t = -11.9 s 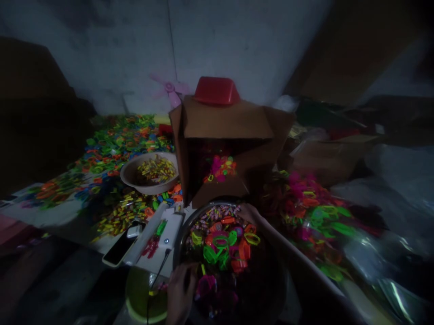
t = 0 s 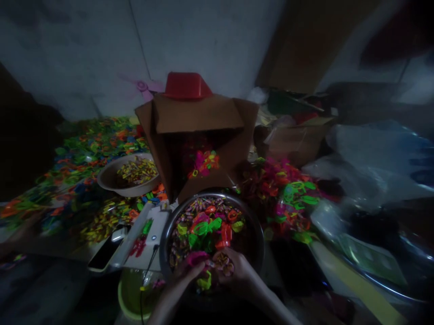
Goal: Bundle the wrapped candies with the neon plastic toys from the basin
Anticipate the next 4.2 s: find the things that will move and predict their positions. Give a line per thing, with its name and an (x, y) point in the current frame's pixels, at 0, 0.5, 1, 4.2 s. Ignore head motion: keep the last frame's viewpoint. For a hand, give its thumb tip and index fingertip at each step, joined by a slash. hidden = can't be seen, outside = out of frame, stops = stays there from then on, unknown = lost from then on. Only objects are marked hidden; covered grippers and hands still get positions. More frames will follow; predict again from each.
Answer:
magenta plastic toy: (197, 260) (200, 274) (209, 283) (225, 259)
bunch of wrapped candies: (223, 264) (234, 272) (240, 285) hidden
left hand: (201, 261)/(201, 258) (214, 273)/(212, 260) (220, 282)/(227, 270) unknown
right hand: (218, 274)/(213, 263) (232, 279)/(223, 269) (241, 287)/(224, 276) (223, 262)/(220, 259)

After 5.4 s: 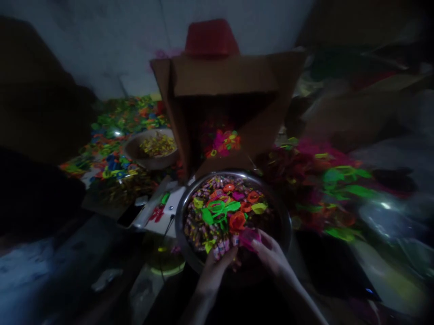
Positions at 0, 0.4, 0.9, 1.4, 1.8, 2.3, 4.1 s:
magenta plastic toy: (249, 238) (239, 247) (254, 253) (261, 266) (266, 274) (264, 289) (255, 277)
bunch of wrapped candies: (224, 247) (215, 257) (221, 262) (225, 272) (224, 274) (223, 278) (222, 261)
left hand: (234, 248)/(234, 241) (229, 253)/(228, 248) (234, 264)/(230, 252) (230, 273)/(230, 259) (233, 277)/(235, 262) (234, 284)/(239, 272) (241, 269)/(231, 255)
right hand: (248, 241)/(243, 236) (242, 249)/(234, 234) (247, 257)/(243, 250) (251, 275)/(246, 261) (255, 285)/(246, 263) (253, 292)/(242, 276) (248, 279)/(247, 268)

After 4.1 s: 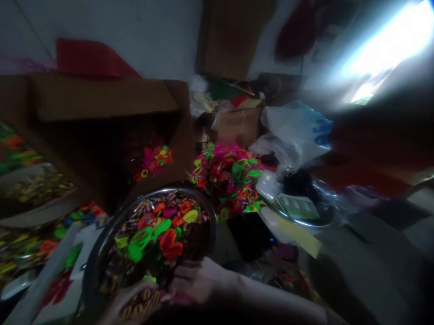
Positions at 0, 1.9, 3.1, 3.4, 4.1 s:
bunch of wrapped candies: (141, 304) (140, 311) (141, 313) (140, 322) outside
orange plastic toy: (168, 240) (168, 240) (180, 275) (177, 279) (171, 289)
left hand: (162, 299)/(157, 288) (154, 303)/(153, 293) (150, 308)/(151, 295) (149, 314)/(154, 296) outside/(155, 296)
right hand: (171, 305)/(173, 292) (208, 199)/(204, 190) (167, 295)/(164, 279) (165, 294)/(161, 282) (157, 299)/(158, 296)

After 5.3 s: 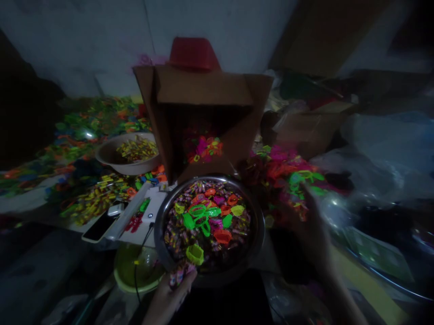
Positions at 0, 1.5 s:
yellow plastic toy: (195, 255) (226, 272)
right hand: (279, 204)/(283, 188) (213, 288)/(215, 267)

